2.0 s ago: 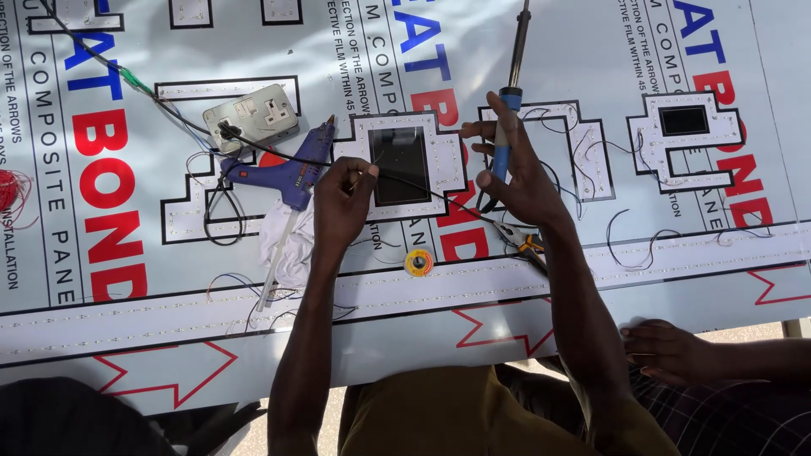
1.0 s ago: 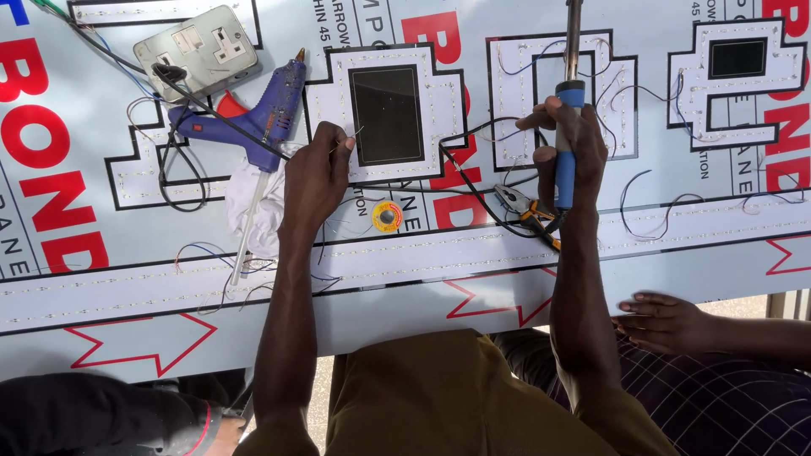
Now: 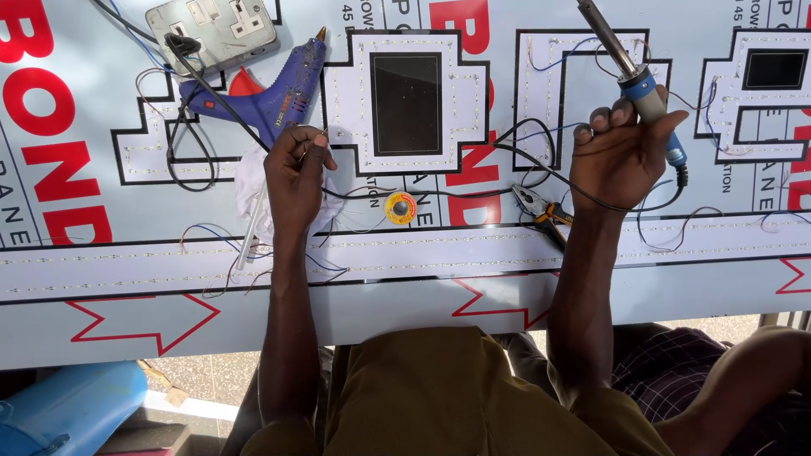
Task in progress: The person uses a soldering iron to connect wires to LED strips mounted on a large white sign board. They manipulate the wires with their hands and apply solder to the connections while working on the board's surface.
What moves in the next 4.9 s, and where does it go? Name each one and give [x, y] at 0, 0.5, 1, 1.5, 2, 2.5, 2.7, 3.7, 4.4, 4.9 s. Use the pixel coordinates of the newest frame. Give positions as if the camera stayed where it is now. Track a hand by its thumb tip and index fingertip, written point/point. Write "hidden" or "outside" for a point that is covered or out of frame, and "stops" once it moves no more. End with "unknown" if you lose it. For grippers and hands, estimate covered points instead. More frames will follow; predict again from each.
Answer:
blue-handled soldering iron: [637, 86] [623, 125] [662, 186] [616, 51] [699, 43] [686, 29] [732, 33] [589, 74] [562, 93] [559, 92]
thin silver piece of solder wire: [342, 144] [344, 138] [421, 125] [484, 119] [494, 126] [505, 132] [511, 136] [472, 125] stops
left hand: [321, 137]/[325, 142] [332, 136]/[321, 147] [426, 125]/[418, 134] [488, 120]/[480, 122] [593, 253]/[579, 253] [554, 205]/[582, 177] [503, 142]/[494, 147] [468, 134]/[461, 138] [464, 129]/[457, 131] [464, 128]/[457, 132]
right hand: [676, 122]/[654, 92] [672, 141]/[638, 123] [719, 195]/[678, 178] [677, 47]/[634, 46] [763, 61]/[713, 37] [729, 51]/[686, 26] [790, 78]/[743, 41] [654, 71]/[611, 68] [602, 68]/[585, 82] [598, 64]/[584, 83]

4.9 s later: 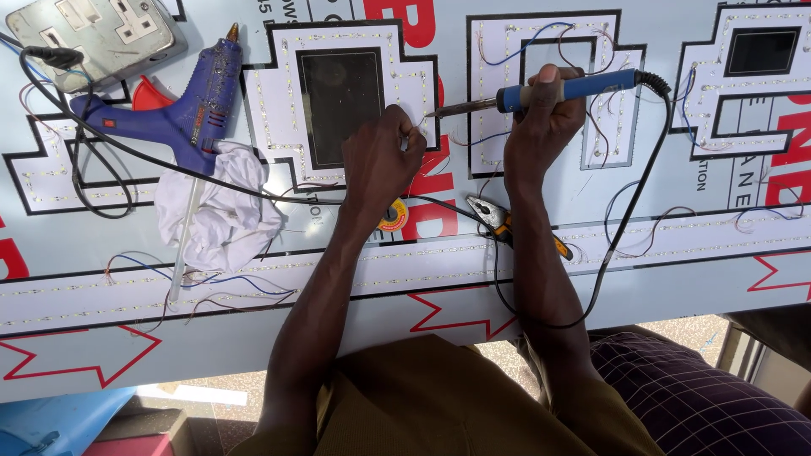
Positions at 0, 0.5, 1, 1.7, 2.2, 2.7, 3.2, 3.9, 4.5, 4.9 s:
blue-handled soldering iron: [509, 99] [509, 97] [509, 99] [510, 97] [510, 97] [514, 98] [513, 96] [514, 100] [512, 99] [527, 91]
thin silver piece of solder wire: [419, 123] [420, 123] [421, 123] [423, 121] [422, 122] [425, 122] [426, 120] [426, 123] [425, 120] [385, 137]
left hand: [412, 134]/[404, 139] [412, 136]/[404, 139] [412, 137]/[405, 140] [417, 134]/[410, 139] [416, 132]/[410, 137] [418, 133]/[411, 139] [417, 132]/[412, 137] [422, 127]/[416, 133] [421, 124]/[415, 132] [373, 141]/[374, 142]
right hand: [550, 69]/[538, 88] [549, 70]/[537, 82] [549, 70]/[536, 85] [550, 68]/[538, 85] [551, 69]/[536, 85] [555, 67]/[542, 86] [555, 67]/[541, 85] [557, 71]/[540, 80] [556, 71]/[541, 77] [585, 69]/[551, 79]

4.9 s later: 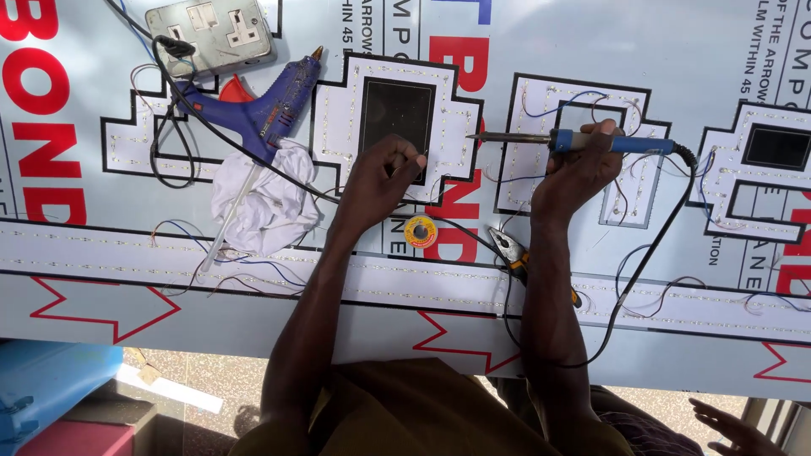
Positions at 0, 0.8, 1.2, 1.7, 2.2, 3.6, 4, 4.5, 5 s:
blue-handled soldering iron: [561, 141] [548, 134] [516, 149] [542, 168] [625, 192] [631, 248] [624, 236] [637, 236] [636, 234]
yellow-handled pliers: [517, 260] [517, 260] [517, 260] [517, 260] [517, 260] [568, 241] [568, 229] [565, 228] [565, 221]
thin silver piece of solder wire: [428, 159] [348, 174] [307, 206] [335, 215] [465, 258] hidden hidden hidden hidden
short thin connecting wire: hidden hidden hidden hidden hidden hidden hidden [530, 247] [459, 207]
left hand: [418, 159]/[418, 161] [337, 182]/[337, 182] [288, 199]/[293, 203] [314, 210]/[320, 213] [450, 255]/[447, 256] [440, 220]/[429, 213] [479, 243]/[474, 230] [525, 225]/[521, 221] [449, 217]/[453, 217]
right hand: [615, 129]/[584, 134] [591, 125]/[568, 123] [549, 168]/[539, 153] [579, 192]/[567, 171] [661, 227]/[649, 200] [581, 277]/[602, 278] [589, 264]/[596, 262] [590, 261]/[606, 258] [590, 262]/[604, 256]

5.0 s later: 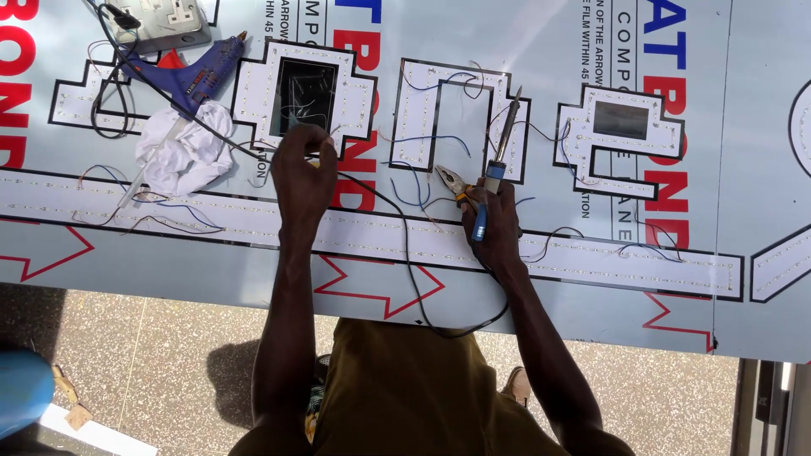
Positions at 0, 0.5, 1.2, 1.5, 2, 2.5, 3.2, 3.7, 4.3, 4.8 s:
blue-handled soldering iron: [495, 171] [482, 162] [422, 152] [433, 81] [435, 100] [437, 107] [443, 100] [440, 111] stops
yellow-handled pliers: [464, 191] [468, 194] [487, 212] stops
short thin connecting wire: [333, 132] [324, 107] [309, 116] [308, 106] [317, 113] [317, 113] [319, 110] [316, 100] [317, 92] [313, 87]
left hand: [327, 142]/[328, 140] [331, 105]/[333, 110] [360, 145]/[361, 137] [359, 133]/[356, 129] [380, 136]/[378, 133] [365, 127]/[360, 126] [371, 124]/[368, 124] [369, 121]/[363, 119] stops
right hand: [466, 203]/[471, 191] [463, 202]/[472, 170] [423, 177]/[441, 152] [450, 94]/[450, 84] [460, 88]/[451, 95] [467, 95]/[459, 100] [472, 94]/[461, 97] [469, 97]/[458, 107] stops

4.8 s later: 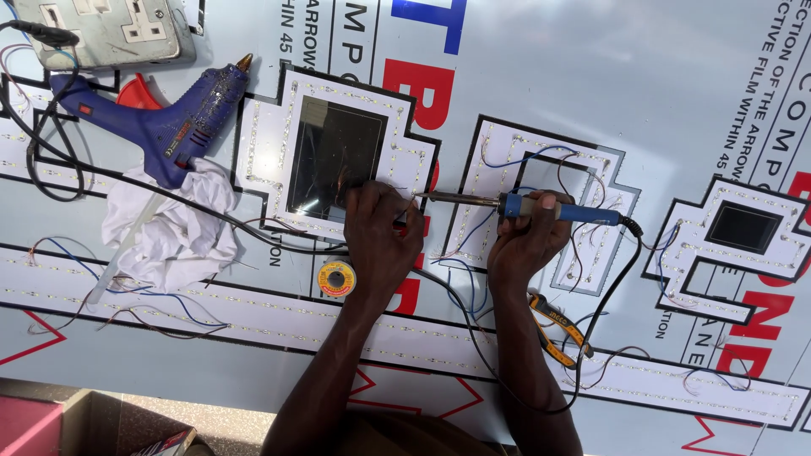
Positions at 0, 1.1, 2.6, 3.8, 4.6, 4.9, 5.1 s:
blue-handled soldering iron: [511, 205] [512, 204] [524, 198] [567, 293] [570, 319] [562, 285] [543, 236]
short thin connecting wire: [348, 175] [356, 165] [364, 159] [381, 248] [381, 248] hidden hidden
left hand: [414, 210]/[406, 208] [429, 202]/[409, 202] [415, 198]/[407, 210] [406, 291]/[421, 283] [367, 325]/[369, 317] [397, 244]/[404, 230] [394, 214]/[401, 204]
right hand: [553, 200]/[534, 201] [556, 199]/[536, 198] [570, 199]/[546, 196] [615, 316]/[585, 291] [614, 342]/[589, 323] [612, 303]/[583, 283] [597, 246]/[567, 228]

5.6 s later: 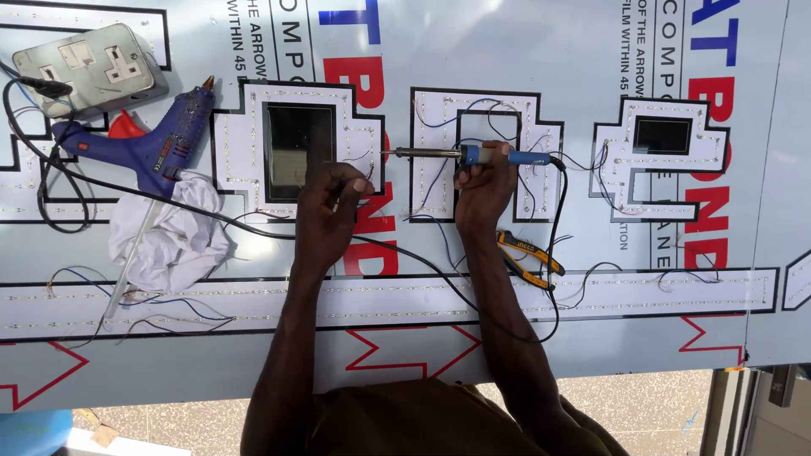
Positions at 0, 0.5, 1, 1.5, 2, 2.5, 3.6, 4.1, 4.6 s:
blue-handled soldering iron: [470, 155] [461, 156] [425, 154] [392, 187] [443, 186] [370, 211] [449, 156] [451, 163] [452, 164]
yellow solder spool: [323, 244] [323, 244] [323, 244] [325, 242] [327, 241] [324, 282] [307, 241] stops
left hand: [359, 181]/[362, 178] [372, 194]/[373, 193] [390, 229]/[392, 225] [376, 236]/[381, 236] [301, 241]/[308, 235] [357, 265]/[361, 256] [374, 174]/[365, 179] [373, 174]/[355, 168] [355, 172]/[347, 180]
right hand: [507, 146]/[484, 145] [498, 147]/[478, 144] [454, 173]/[444, 150] [395, 221]/[402, 202] [430, 224]/[442, 214] [378, 243]/[383, 243] [491, 173]/[467, 153] [500, 162]/[470, 155] [498, 158]/[470, 154]

